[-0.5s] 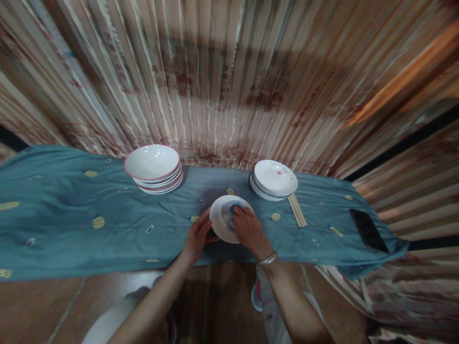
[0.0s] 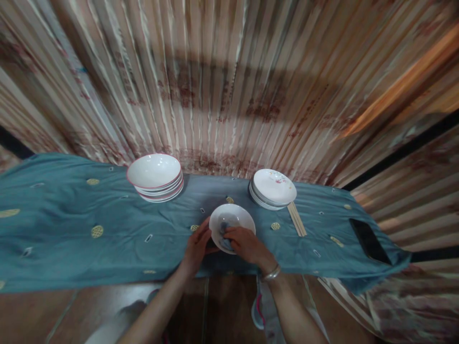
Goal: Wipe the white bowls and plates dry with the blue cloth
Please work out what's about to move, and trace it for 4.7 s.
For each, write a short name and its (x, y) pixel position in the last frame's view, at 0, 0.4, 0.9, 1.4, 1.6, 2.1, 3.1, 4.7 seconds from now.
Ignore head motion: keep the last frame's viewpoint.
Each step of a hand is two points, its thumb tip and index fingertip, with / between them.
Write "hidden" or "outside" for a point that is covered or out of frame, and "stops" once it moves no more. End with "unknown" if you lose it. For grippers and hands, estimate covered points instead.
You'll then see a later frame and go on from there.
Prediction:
light blue cloth: (226, 234) (222, 228) (232, 225) (232, 237) (225, 240) (212, 233) (234, 210) (244, 234)
right hand: (231, 242)/(221, 239) (226, 237)/(215, 229) (234, 230)/(227, 229) (236, 239)/(234, 244) (232, 243)/(223, 243) (218, 239)/(208, 234) (240, 219)/(233, 211) (242, 235)/(236, 229)

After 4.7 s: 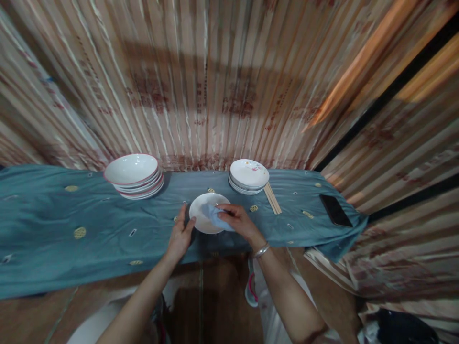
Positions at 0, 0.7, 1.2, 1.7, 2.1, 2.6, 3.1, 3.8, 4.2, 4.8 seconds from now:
light blue cloth: (219, 215) (237, 207) (228, 205) (224, 213) (210, 222) (198, 219) (209, 198) (220, 208) (219, 213) (209, 218)
left hand: (195, 216)/(189, 203) (220, 232)/(226, 230) (216, 228)/(204, 203) (216, 233)/(190, 203) (214, 233)/(193, 205) (209, 233)/(192, 206) (212, 230)/(195, 207) stops
right hand: (216, 215)/(212, 212) (238, 203)/(234, 201) (232, 209)/(227, 204) (230, 222)/(222, 223) (215, 229)/(210, 231) (200, 221)/(187, 216) (210, 210)/(204, 203) (221, 214)/(220, 218) (218, 221)/(220, 224) (213, 224)/(208, 228)

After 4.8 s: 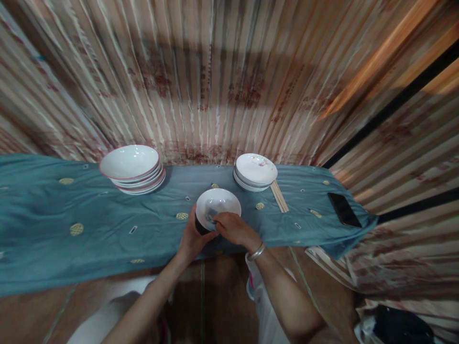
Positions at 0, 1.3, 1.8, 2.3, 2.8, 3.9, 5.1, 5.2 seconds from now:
light blue cloth: (213, 216) (213, 194) (225, 200) (225, 210) (220, 213) (248, 203) (213, 188) (212, 188)
left hand: (218, 230)/(199, 203) (217, 230)/(199, 203) (217, 230)/(199, 202) (217, 230)/(199, 202) (217, 230)/(199, 203) (220, 229)/(227, 228) (202, 204)/(202, 202) (199, 203)/(201, 201)
right hand: (218, 223)/(213, 226) (214, 199)/(211, 201) (227, 204)/(224, 208) (226, 214)/(225, 217) (223, 219)/(221, 222) (253, 194)/(250, 201) (202, 209)/(195, 195) (201, 207)/(196, 193)

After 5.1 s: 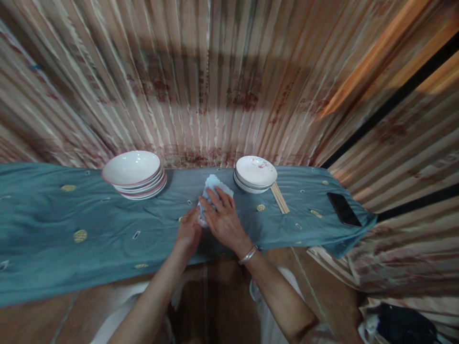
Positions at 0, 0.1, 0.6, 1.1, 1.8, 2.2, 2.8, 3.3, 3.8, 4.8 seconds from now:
small white bowl with red flowers: (214, 209) (213, 209) (210, 208) (207, 206) (203, 210) (201, 212) (200, 212) (199, 213) (201, 213) (202, 208)
light blue cloth: (215, 192) (214, 192) (216, 199) (220, 200) (217, 202) (216, 205) (213, 216) (207, 216) (196, 214) (182, 204)
left hand: (204, 208)/(204, 205) (202, 206)/(204, 205) (198, 204)/(203, 200) (192, 203)/(199, 200) (186, 206)/(195, 199) (184, 210)/(194, 201) (184, 212)/(192, 203) (184, 215)/(193, 204) (180, 219)/(188, 211) (177, 214)/(190, 202)
right hand: (204, 213)/(198, 199) (204, 211)/(198, 197) (217, 194)/(210, 184) (223, 191)/(217, 186) (221, 198)/(217, 192) (219, 203)/(216, 195) (210, 229)/(215, 209) (207, 240)/(194, 224) (195, 238)/(184, 230) (178, 215)/(178, 215)

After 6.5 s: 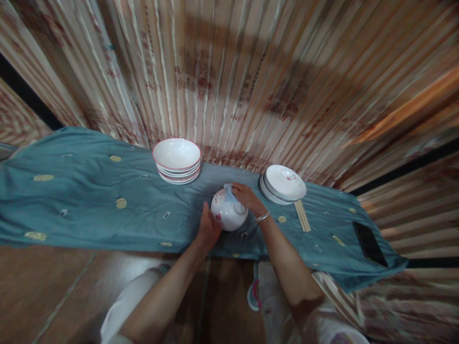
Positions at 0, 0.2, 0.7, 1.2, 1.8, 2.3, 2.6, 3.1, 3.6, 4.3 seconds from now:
light blue cloth: (230, 195) (232, 194) (237, 197) (240, 200) (243, 207) (239, 214) (237, 218) (240, 219) (233, 213) (226, 203)
right hand: (234, 189)/(226, 188) (236, 189)/(228, 188) (241, 193)/(233, 192) (245, 198)/(239, 194) (248, 207)/(243, 201) (243, 217)/(247, 205) (237, 224)/(247, 211) (230, 232)/(241, 215) (228, 233)/(223, 214) (225, 224)/(215, 210)

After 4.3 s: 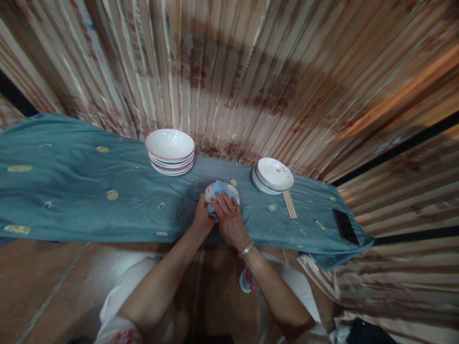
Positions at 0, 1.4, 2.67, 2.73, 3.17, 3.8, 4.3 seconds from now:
light blue cloth: (219, 193) (211, 191) (224, 186) (225, 186) (231, 188) (233, 199) (228, 207)
right hand: (219, 213)/(209, 200) (215, 186)/(215, 186) (228, 181)/(225, 186) (230, 181)/(226, 187) (237, 186)/(232, 189) (239, 201)/(240, 194) (227, 211)/(239, 202)

